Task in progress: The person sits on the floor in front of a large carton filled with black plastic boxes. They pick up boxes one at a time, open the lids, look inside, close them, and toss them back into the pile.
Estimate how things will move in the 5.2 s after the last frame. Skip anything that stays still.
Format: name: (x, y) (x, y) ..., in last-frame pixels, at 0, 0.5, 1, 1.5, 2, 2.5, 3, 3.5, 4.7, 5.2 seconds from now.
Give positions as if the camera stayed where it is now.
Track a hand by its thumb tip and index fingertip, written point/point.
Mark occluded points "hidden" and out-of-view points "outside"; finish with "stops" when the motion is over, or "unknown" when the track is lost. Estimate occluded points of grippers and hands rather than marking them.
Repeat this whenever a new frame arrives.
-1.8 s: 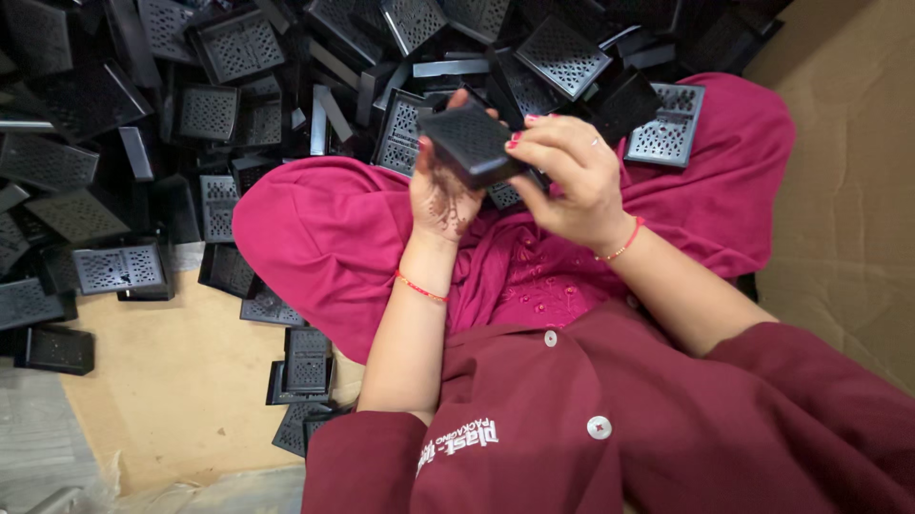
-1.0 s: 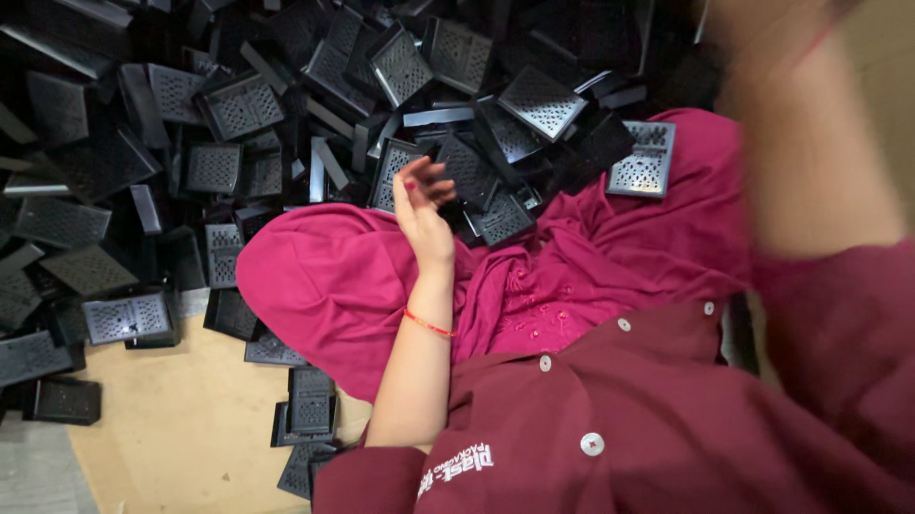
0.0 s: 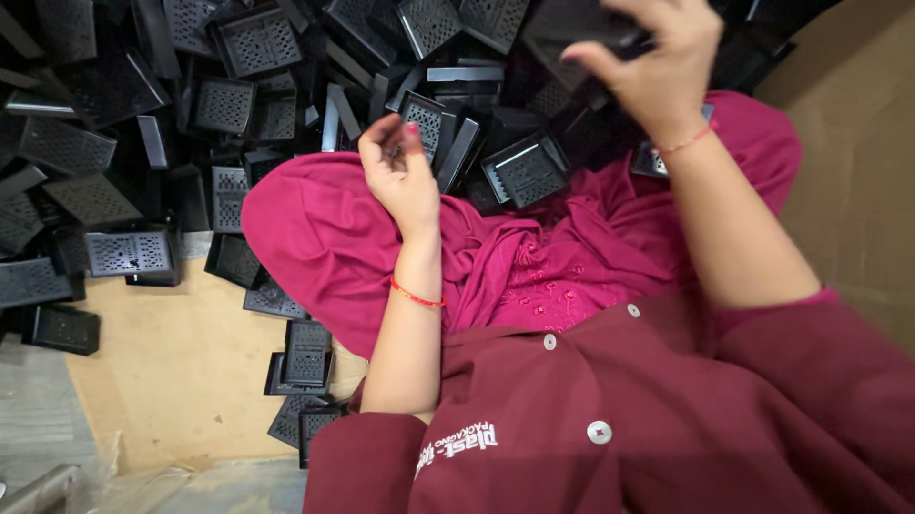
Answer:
black perforated box lid: (575, 40) (599, 115) (554, 155) (542, 160) (519, 159) (517, 161) (501, 169) (482, 156) hidden hidden
black perforated box base: (457, 154) (462, 130) (524, 159) (524, 158) (502, 156) (501, 160) (493, 170) (483, 164) hidden hidden
left hand: (414, 126)/(401, 122) (469, 140)/(454, 101) (511, 156)/(505, 105) (524, 199)/(506, 101) (509, 187)/(498, 111) (503, 188)/(501, 118) (485, 192)/(490, 124) (432, 154)/(477, 107) (379, 150)/(433, 131) (387, 147)/(431, 134)
right hand: (579, 56)/(610, 14) (658, 101)/(597, 99) (563, 184)/(557, 123) (567, 206)/(558, 149) (537, 202)/(525, 156) (534, 200)/(517, 158) (499, 234)/(499, 151) (530, 188)/(523, 155) unknown

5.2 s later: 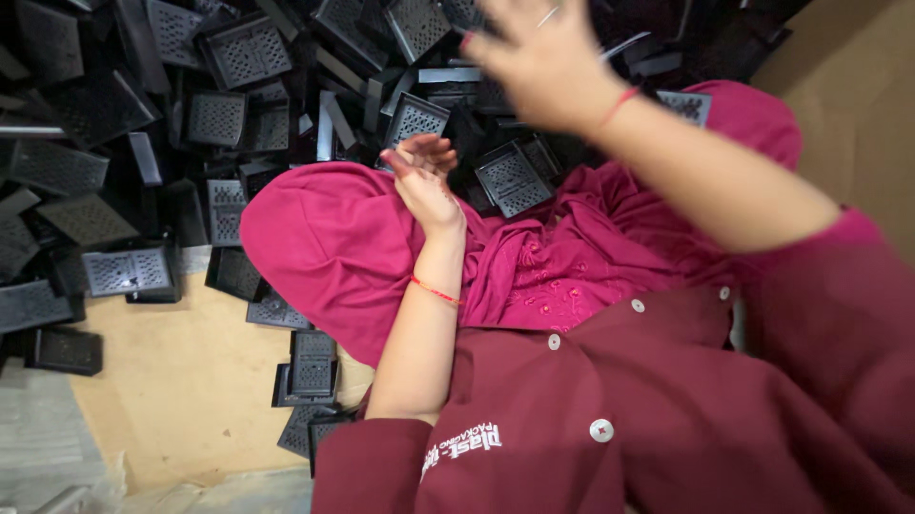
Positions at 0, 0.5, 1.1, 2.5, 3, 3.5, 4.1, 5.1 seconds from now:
black perforated box base: (416, 126) (412, 137) hidden (455, 125) (502, 162) (515, 159) (508, 149) (489, 142)
black perforated box lid: hidden hidden hidden hidden (515, 154) (521, 150) (515, 145) (490, 133)
left hand: (383, 153)/(427, 137) (303, 79)/(270, 95) (491, 81)/(460, 46) (411, 113)/(451, 68) (493, 156)/(488, 100) (507, 174)/(504, 105) (510, 176)/(501, 106) (448, 135)/(470, 90)
right hand: (480, 92)/(444, 62) (430, 154)/(412, 142) (612, 63)/(595, 53) unknown

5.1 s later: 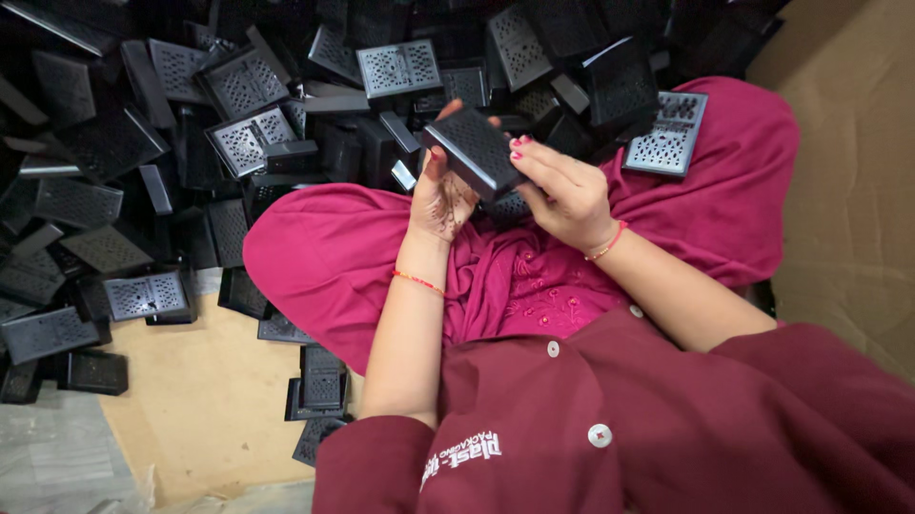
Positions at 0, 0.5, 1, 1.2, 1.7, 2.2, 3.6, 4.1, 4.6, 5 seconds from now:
black perforated box base: (399, 69) (399, 69) (399, 69) (386, 66) (437, 68) (496, 43) (499, 149) (503, 148) (496, 142) (485, 148)
black perforated box lid: hidden hidden hidden hidden hidden hidden hidden hidden (462, 17) (488, 143)
left hand: (435, 152)/(457, 105) (426, 140)/(447, 105) (437, 129)/(452, 123) (414, 137)/(437, 145) (437, 130)/(458, 133) (437, 130)/(452, 118) (440, 136)/(479, 99) (447, 130)/(489, 103) (438, 126)/(471, 91) (470, 139)/(473, 89)

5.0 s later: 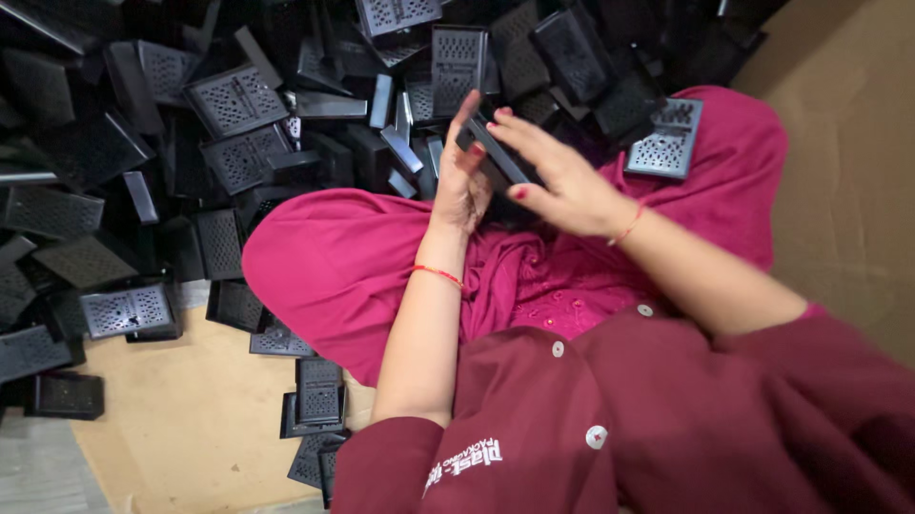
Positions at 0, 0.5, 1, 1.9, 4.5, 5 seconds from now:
left hand: (478, 145)/(477, 95) (494, 168)/(487, 104) (500, 171)/(493, 106) (451, 153)/(462, 108) (295, 69)/(295, 42) (313, 68)/(329, 26)
right hand: (508, 195)/(490, 124) (524, 184)/(509, 133) (522, 182)/(504, 144) (509, 193)/(505, 160) (393, 34)/(395, 38) unknown

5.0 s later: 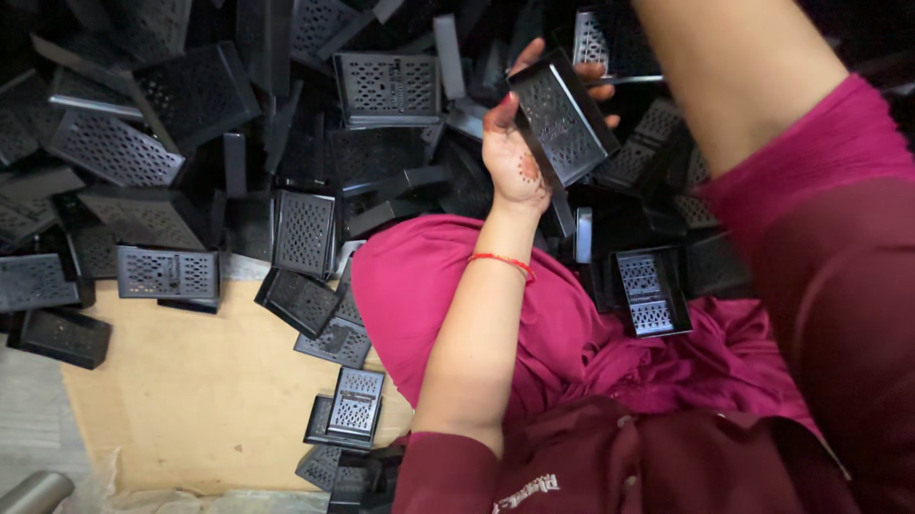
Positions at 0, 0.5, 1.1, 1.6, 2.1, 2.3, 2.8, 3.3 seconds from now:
black perforated box base: (563, 119) (610, 110) (657, 223) (671, 207) (662, 202) (654, 203) (635, 192) (649, 211)
black perforated box lid: hidden (717, 122) (690, 229) (690, 207) (678, 200) (669, 200) (643, 181) (655, 202)
left hand: (504, 94)/(540, 48) (575, 102)/(621, 60) (656, 260)/(681, 159) (664, 247)/(693, 136) (656, 244)/(676, 136) (640, 227)/(653, 124) (585, 171)/(625, 118) (597, 199)/(668, 125)

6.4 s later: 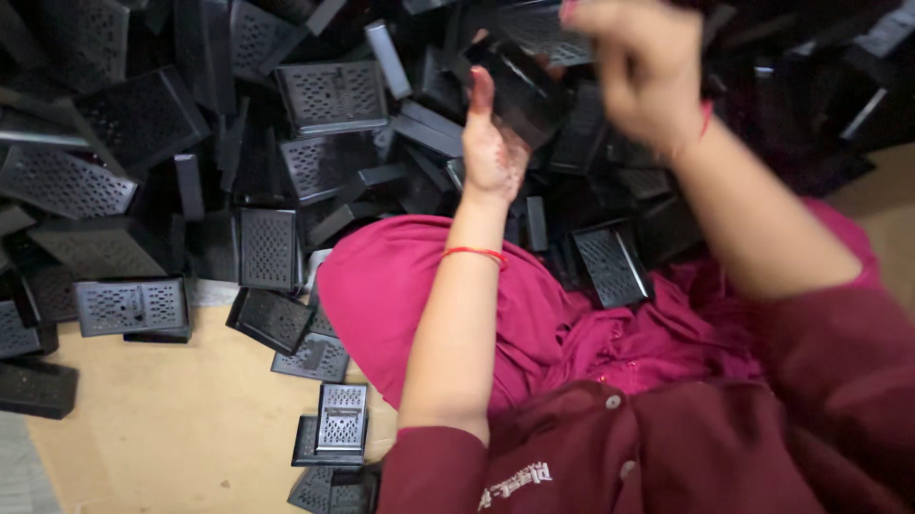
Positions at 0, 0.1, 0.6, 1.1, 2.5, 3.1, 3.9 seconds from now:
black perforated box base: (518, 89) (512, 88) (584, 132) (587, 139) (585, 151) (588, 163) (568, 177)
black perforated box lid: hidden (554, 88) (648, 135) (606, 135) (598, 148) (599, 161) (580, 175)
left hand: (472, 78)/(493, 33) (491, 81)/(502, 31) (588, 183)/(581, 56) (589, 182)/(582, 64) (588, 180)/(572, 100) (586, 174)/(581, 103) (552, 175)/(559, 103)

